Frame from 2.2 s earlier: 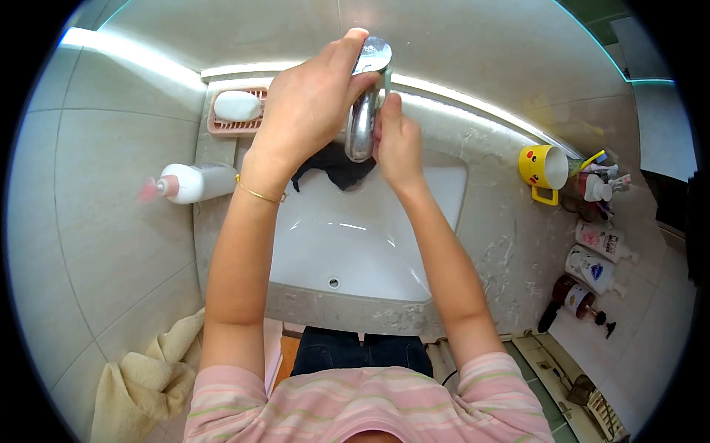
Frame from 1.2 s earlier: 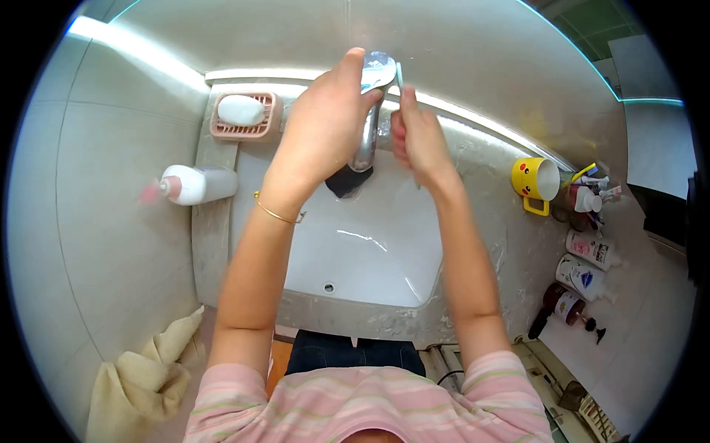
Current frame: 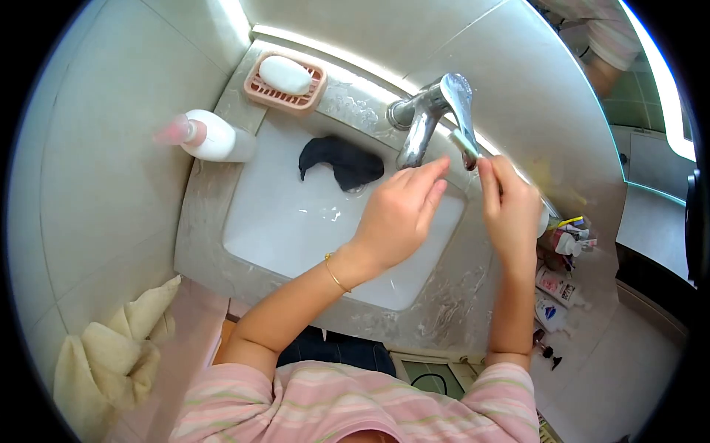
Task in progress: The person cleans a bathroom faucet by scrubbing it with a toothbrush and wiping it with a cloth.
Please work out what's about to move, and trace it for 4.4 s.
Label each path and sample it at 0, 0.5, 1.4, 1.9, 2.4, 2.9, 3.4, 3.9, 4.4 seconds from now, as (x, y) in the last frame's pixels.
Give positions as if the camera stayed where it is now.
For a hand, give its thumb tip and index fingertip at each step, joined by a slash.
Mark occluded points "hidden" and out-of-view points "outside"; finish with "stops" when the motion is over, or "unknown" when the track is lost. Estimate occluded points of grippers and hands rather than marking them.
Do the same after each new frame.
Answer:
pale green toothbrush: (483, 164) (441, 168) (454, 158) (452, 148) (453, 145) (447, 161) (448, 144) (446, 159) (442, 143)
left hand: (441, 187)/(445, 162) (419, 134)/(410, 134) (420, 120)/(418, 88) unknown
right hand: (480, 163)/(482, 180) (438, 175)/(434, 172) (451, 160)/(452, 161) (449, 157)/(450, 156) (451, 156)/(452, 155) (443, 164)/(446, 156) (443, 152)/(443, 145) (441, 157)/(444, 153) (435, 145)/(435, 146)

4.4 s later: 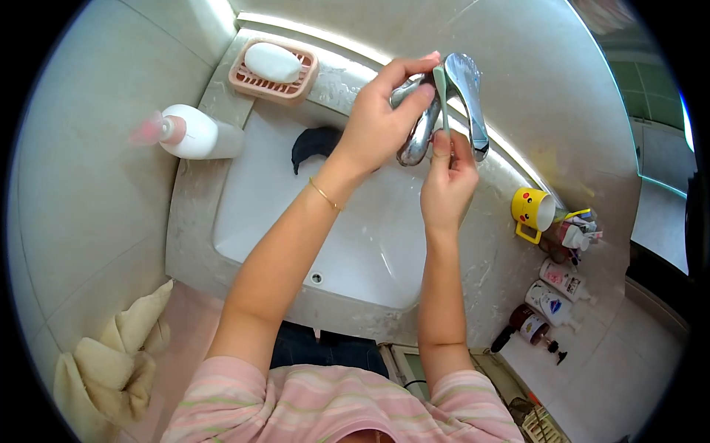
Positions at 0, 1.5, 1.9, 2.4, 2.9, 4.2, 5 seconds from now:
pale green toothbrush: (446, 131) (447, 161) (447, 160) (447, 165) (446, 161) (442, 162) (453, 130)
left hand: (428, 92)/(435, 64) (439, 80)/(437, 67) (441, 83)/(441, 67) (441, 81)/(439, 66) (439, 79)/(439, 65) (440, 77)/(448, 57) (416, 130)/(412, 100)
right hand: (440, 133)/(437, 134) (439, 162)/(430, 166) (439, 162)/(429, 164) (440, 166)/(432, 166) (438, 163)/(431, 163) (440, 165)/(435, 170) (455, 136)/(452, 162)

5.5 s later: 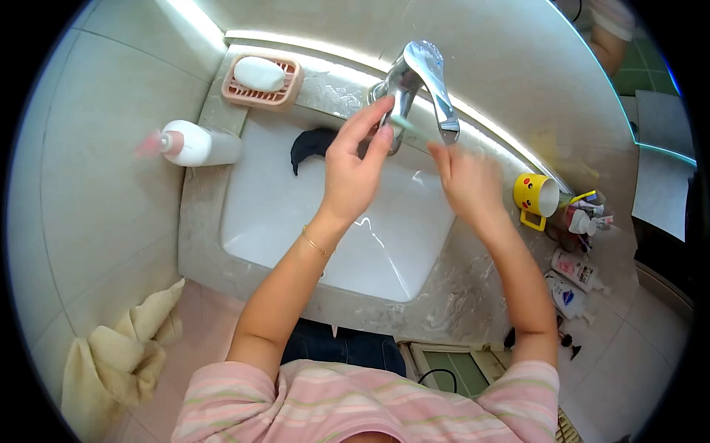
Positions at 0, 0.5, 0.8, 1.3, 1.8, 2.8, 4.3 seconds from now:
pale green toothbrush: (437, 144) (439, 111) (433, 108) (454, 141) (430, 121) (434, 137) (431, 141)
left hand: (388, 131)/(386, 100) (402, 136)/(386, 102) (401, 148)/(376, 101) (401, 155)/(380, 101) stops
right hand: (433, 150)/(447, 163) (422, 106)/(427, 111) (412, 117)/(420, 121) (436, 130)/(442, 143) (420, 118)/(428, 115) (415, 139)/(427, 133) (416, 136)/(418, 145)

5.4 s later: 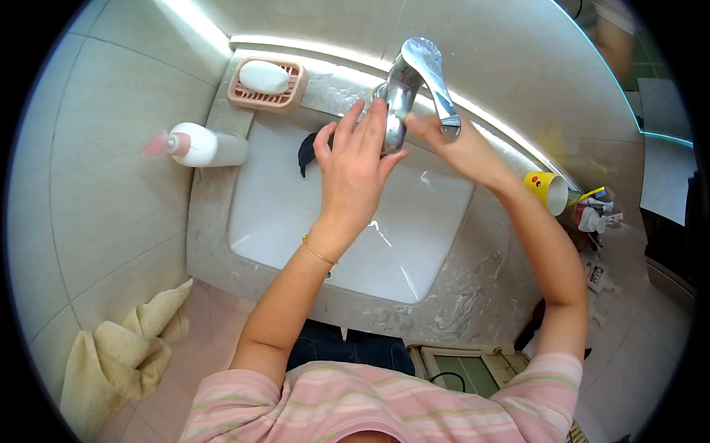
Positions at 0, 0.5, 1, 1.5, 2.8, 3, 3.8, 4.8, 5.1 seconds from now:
pale green toothbrush: (435, 133) (436, 129) (437, 135) hidden hidden (432, 126) (426, 156) (416, 159) (414, 172)
dark gray cloth: (311, 148) (311, 148) (357, 159) (450, 35) (419, 80) (353, 101) (362, 119) (359, 131) (354, 134)
left hand: (397, 155)/(383, 102) (372, 174)/(357, 132) (341, 164)/(338, 151) (423, 58)/(428, 35) (391, 138)/(397, 120) (338, 119)/(355, 105) (343, 135)/(369, 110) (341, 144)/(364, 119) (342, 145)/(366, 121)
right hand: (409, 122)/(409, 137) (405, 128)/(406, 137) (407, 122)/(408, 127) (409, 126)/(403, 134) (418, 141)/(412, 145) (409, 114)/(412, 129) (402, 141)/(411, 154) (396, 137)/(407, 172) (398, 140)/(415, 180)

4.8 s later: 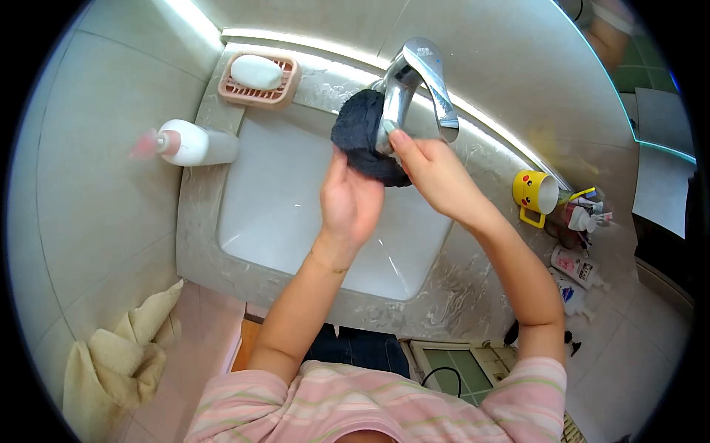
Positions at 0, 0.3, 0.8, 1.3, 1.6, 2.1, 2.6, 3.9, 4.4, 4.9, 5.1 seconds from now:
pale green toothbrush: (413, 159) (411, 173) (385, 181) (364, 196) (358, 194) (350, 178) (349, 183) (378, 190) (386, 192) (395, 178) (406, 173)
dark gray cloth: (363, 134) (361, 134) (356, 135) (355, 128) (356, 126) (357, 121) (357, 122) (357, 133) (358, 142) (359, 150) (358, 155)
left hand: (336, 143)/(360, 118) (338, 144)/(363, 120) (328, 149)/(359, 133) (326, 143)/(356, 132) (326, 141)/(355, 129) (324, 135)/(353, 126) (326, 132)/(353, 124) (333, 136)/(360, 123) (335, 144)/(361, 131) stops
right hand: (394, 138)/(403, 172) (396, 141)/(412, 181) (389, 157)/(381, 196) (384, 145)/(369, 185) (381, 146)/(364, 184) (373, 136)/(353, 171) (373, 145)/(352, 181) (388, 161)/(374, 200) (391, 159)/(386, 198) (375, 174)/(387, 188) (390, 165)/(396, 182)

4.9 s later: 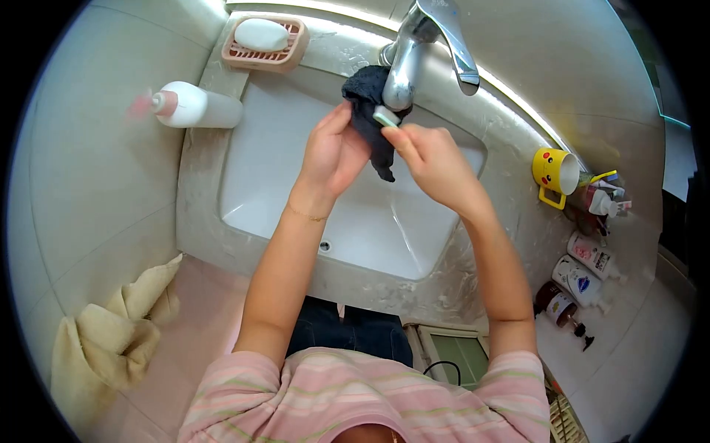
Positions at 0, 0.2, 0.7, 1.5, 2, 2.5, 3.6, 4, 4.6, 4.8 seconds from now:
pale green toothbrush: (410, 138) (423, 132) (419, 132) (420, 187) (424, 177) (405, 188) (440, 101) (439, 94) (426, 119) (430, 130)
dark gray cloth: (371, 110) (369, 114) (372, 110) (388, 116) (416, 62) (404, 87) (380, 91) (377, 87) (377, 113) (375, 114)
left hand: (345, 103)/(372, 90) (342, 102)/(372, 91) (343, 93)/(365, 86) (375, 60)/(383, 65) (430, 67)/(405, 58) (402, 37)/(391, 51) (357, 79)/(358, 66) (350, 83)/(363, 67) (347, 100)/(367, 87) (345, 101)/(362, 87)
right hand: (387, 132)/(401, 150) (404, 121)/(411, 144) (397, 121)/(411, 151) (427, 155)/(421, 189) (432, 151)/(421, 186) (412, 159)/(403, 193) (425, 90)/(448, 118) (425, 91)/(440, 112) (407, 110)/(426, 131) (409, 120)/(429, 138)

